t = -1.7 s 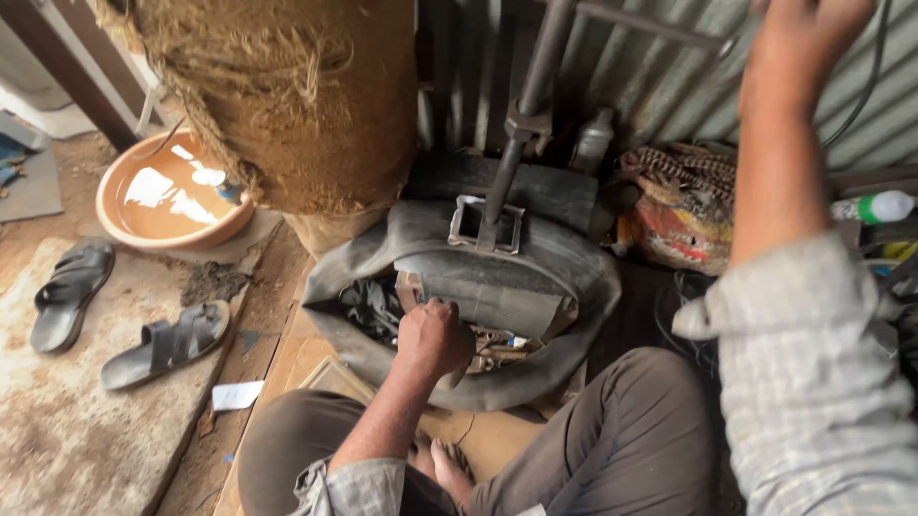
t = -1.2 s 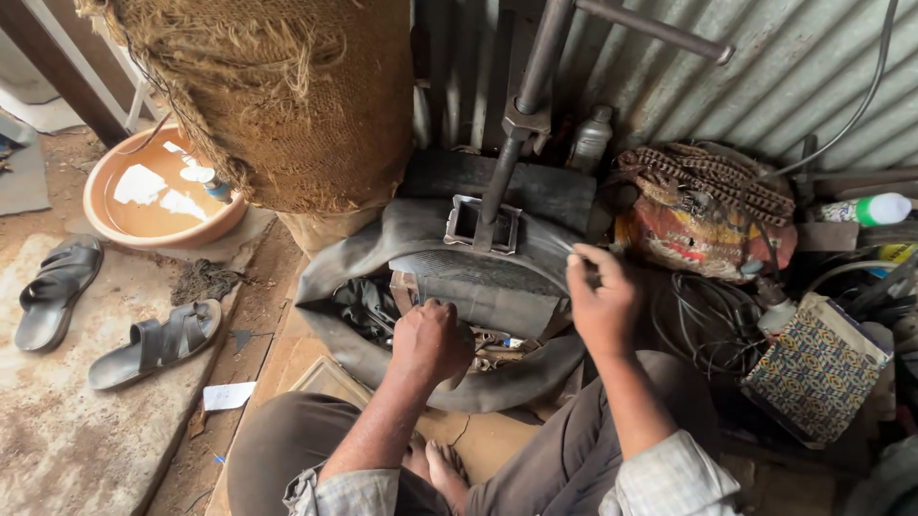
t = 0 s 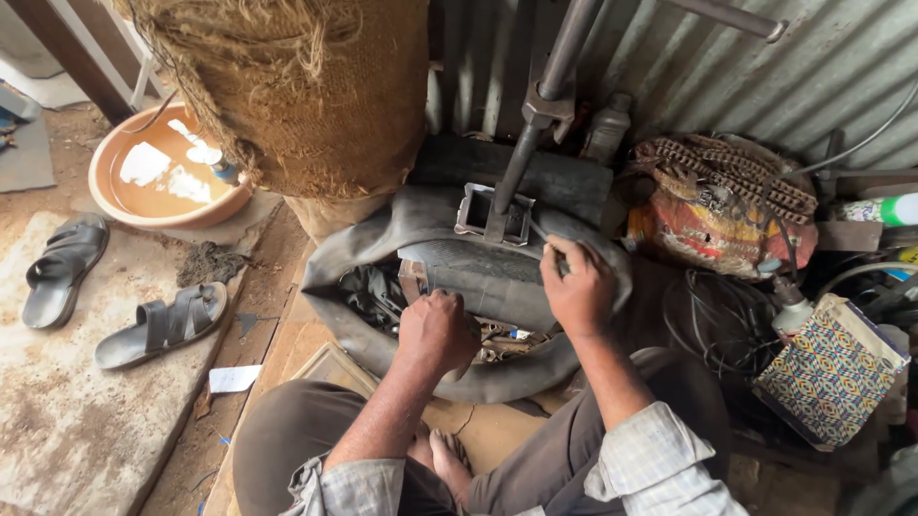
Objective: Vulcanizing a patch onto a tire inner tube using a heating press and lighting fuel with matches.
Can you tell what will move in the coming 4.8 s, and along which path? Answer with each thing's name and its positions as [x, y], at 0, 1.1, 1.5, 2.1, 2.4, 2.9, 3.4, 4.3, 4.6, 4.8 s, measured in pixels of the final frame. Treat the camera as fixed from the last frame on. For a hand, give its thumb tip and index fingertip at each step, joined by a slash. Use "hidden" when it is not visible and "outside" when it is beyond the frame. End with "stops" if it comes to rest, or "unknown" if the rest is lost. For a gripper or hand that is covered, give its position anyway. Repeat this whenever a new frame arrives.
grey plastic oil bottle with yellow label: [460, 358] [460, 359] [462, 359] [458, 357] [473, 353] [478, 352] [481, 364] stops
thin metal rod: [534, 238] [572, 228] [620, 67] hidden hidden hidden hidden hidden hidden hidden
left hand: [471, 325]/[453, 328] [471, 320]/[453, 319] [469, 326]/[448, 321] [467, 330]/[449, 324] [483, 350]/[464, 325] [476, 357]/[493, 299] [468, 360]/[471, 321] [463, 345]/[453, 322] [460, 355]/[456, 313] [471, 344]/[434, 321]
right hand: [548, 247]/[551, 241] [604, 246]/[604, 243] [701, 61]/[693, 57] [627, 72]/[631, 49] [524, 347]/[524, 309] [487, 383]/[493, 329] [488, 381]/[499, 332] stops

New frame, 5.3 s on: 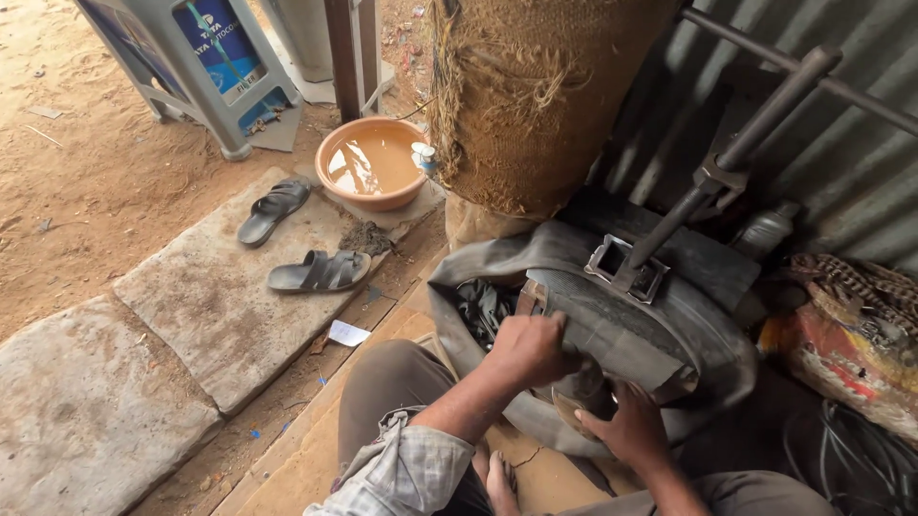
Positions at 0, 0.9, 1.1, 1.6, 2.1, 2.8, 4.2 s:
grey plastic oil bottle with yellow label: [582, 393] [588, 387] [582, 382] [640, 363] [750, 334] [773, 314] [793, 302]
small black bottle cap: hidden [568, 342] [546, 311] [557, 274] [611, 319] [623, 337] [624, 344]
left hand: [584, 369]/[564, 325] [583, 361]/[561, 349] [572, 321]/[538, 331] [553, 272]/[555, 257] [613, 350]/[607, 295] [623, 369]/[619, 315] [627, 376]/[624, 321]
right hand: [579, 414]/[605, 378] [580, 415]/[609, 376] [582, 412]/[609, 374] [636, 400]/[677, 367] [741, 375]/[798, 327] [752, 359]/[786, 306] [766, 353]/[784, 306]

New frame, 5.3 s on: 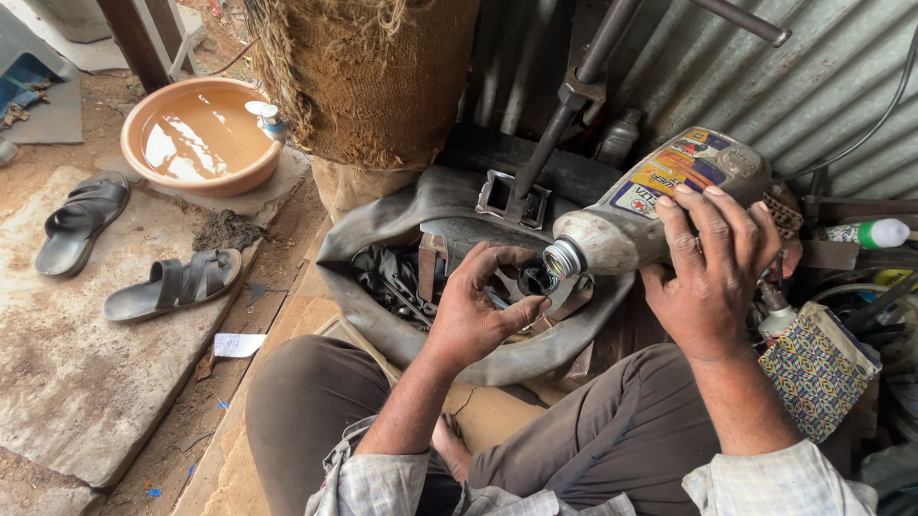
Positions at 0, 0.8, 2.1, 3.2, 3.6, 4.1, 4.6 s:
grey plastic oil bottle with yellow label: [664, 198] [664, 197] [656, 219] [660, 207] stops
right hand: [652, 248]/[660, 205] [653, 248]/[660, 204] [639, 265]/[665, 212] [647, 252]/[659, 208] stops

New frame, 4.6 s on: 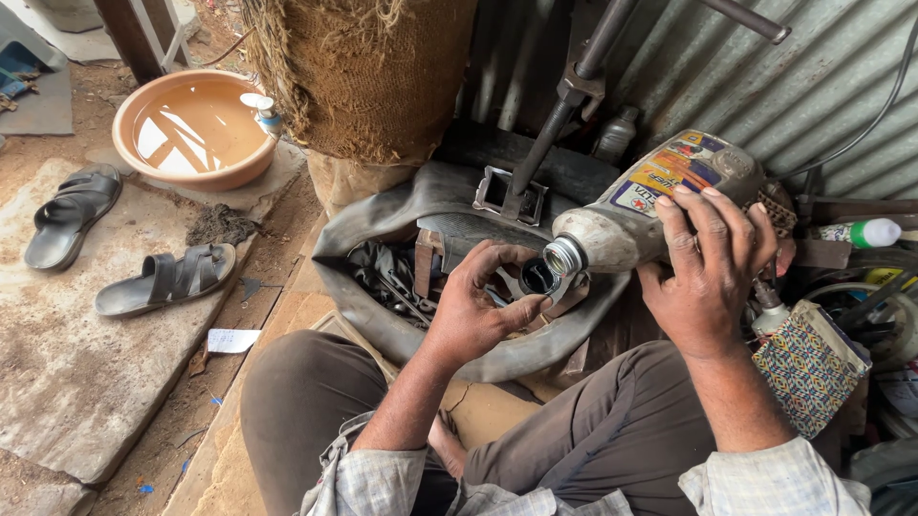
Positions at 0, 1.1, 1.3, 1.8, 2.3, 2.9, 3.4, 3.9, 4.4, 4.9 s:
grey plastic oil bottle with yellow label: [660, 199] [662, 197] [664, 196] [631, 236] [675, 214] [656, 231] [651, 235] [640, 233] stops
small black bottle cap: [539, 275] [542, 276] [543, 275] [540, 272] [515, 258] [486, 231] [477, 206] [482, 200] stops
left hand: [548, 306]/[533, 256] [545, 303]/[534, 254] [544, 305]/[533, 254] [549, 302]/[533, 253] [527, 281]/[507, 244] [504, 247]/[483, 220] [491, 220]/[474, 196] [488, 211]/[471, 188] [490, 208]/[476, 190] [492, 207]/[478, 194]
right hand: [651, 249]/[659, 204] [655, 248]/[662, 203] [655, 247]/[662, 203] [627, 274]/[656, 220] [655, 246]/[697, 226] [650, 247]/[672, 233] [636, 261]/[659, 244] [627, 257]/[667, 235] stops

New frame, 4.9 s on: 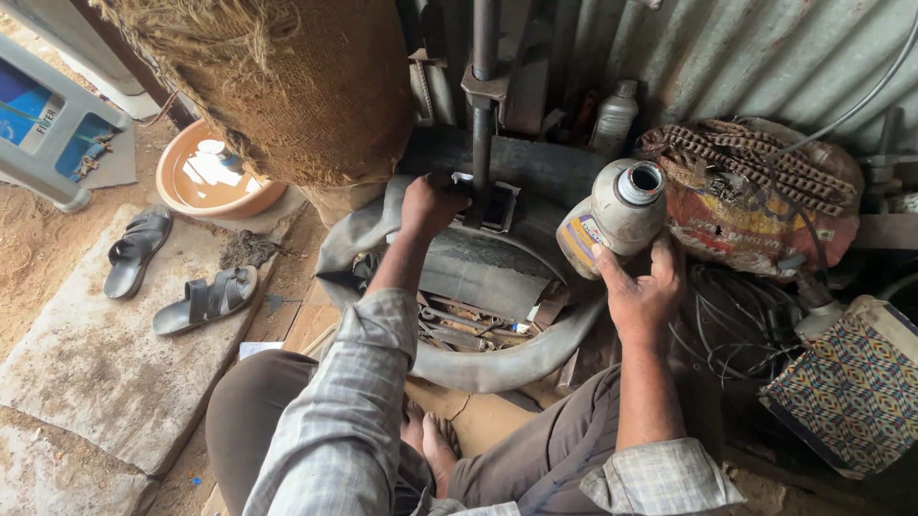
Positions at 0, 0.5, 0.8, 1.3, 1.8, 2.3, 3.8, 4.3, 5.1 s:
grey plastic oil bottle with yellow label: [612, 219] [611, 221] [613, 218] [611, 219] [610, 217] [609, 217] [531, 253] [480, 284] [480, 283]
small black bottle cap: [458, 191] [451, 188] [454, 197] [480, 207] hidden hidden [458, 177] [428, 204] [445, 223]
left hand: [468, 201]/[455, 188] [459, 198]/[441, 177] [463, 202]/[443, 185] [496, 216]/[462, 197] [503, 202]/[459, 185] [502, 197]/[457, 184] [467, 186]/[423, 176] [435, 230]/[397, 182] [438, 243]/[443, 183]
right hand: [595, 250]/[648, 217] [594, 249]/[648, 218] [596, 250]/[647, 221] [594, 249]/[647, 219] [594, 246]/[648, 221] [592, 248]/[647, 219] [535, 281]/[557, 246] [489, 311]/[504, 267] [486, 310]/[501, 268]

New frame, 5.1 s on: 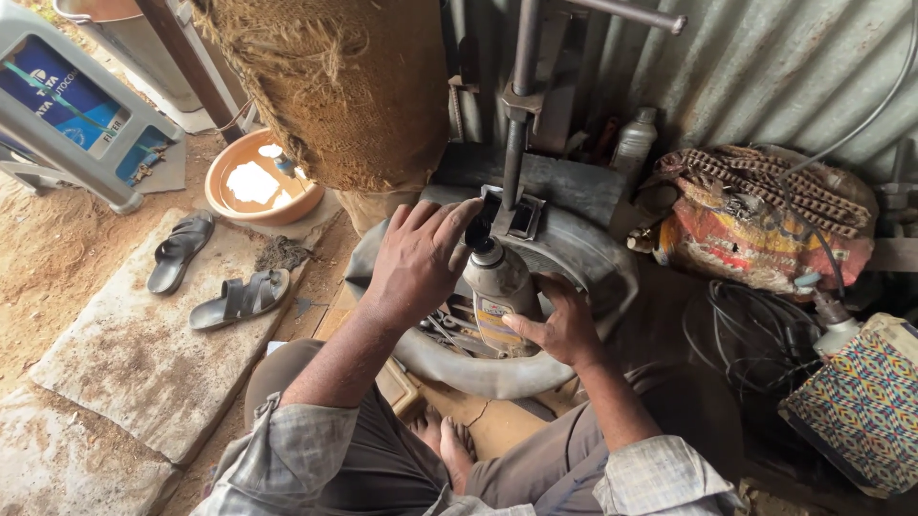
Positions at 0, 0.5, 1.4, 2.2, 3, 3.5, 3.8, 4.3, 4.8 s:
grey plastic oil bottle with yellow label: [502, 294] [501, 296] [607, 259] [607, 257] [602, 259] [593, 256] [562, 272] [537, 291] [517, 295]
small black bottle cap: [476, 231] [483, 241] [503, 222] [505, 214] [502, 220] [496, 220] [491, 219] [510, 226] [501, 247]
left hand: [468, 249]/[476, 194] [466, 250]/[492, 204] [516, 232]/[486, 211] [514, 197]/[504, 208] [509, 203]/[501, 212] [516, 215]/[477, 206] [495, 232]/[485, 202] [516, 243]/[510, 214] [506, 243]/[481, 234]
right hand: [506, 319]/[522, 280] [506, 319]/[522, 279] [606, 285]/[629, 260] [603, 283]/[627, 252] [601, 286]/[625, 256] [591, 287]/[615, 257] [565, 300]/[590, 261] [539, 314]/[563, 273] [521, 319]/[541, 277]

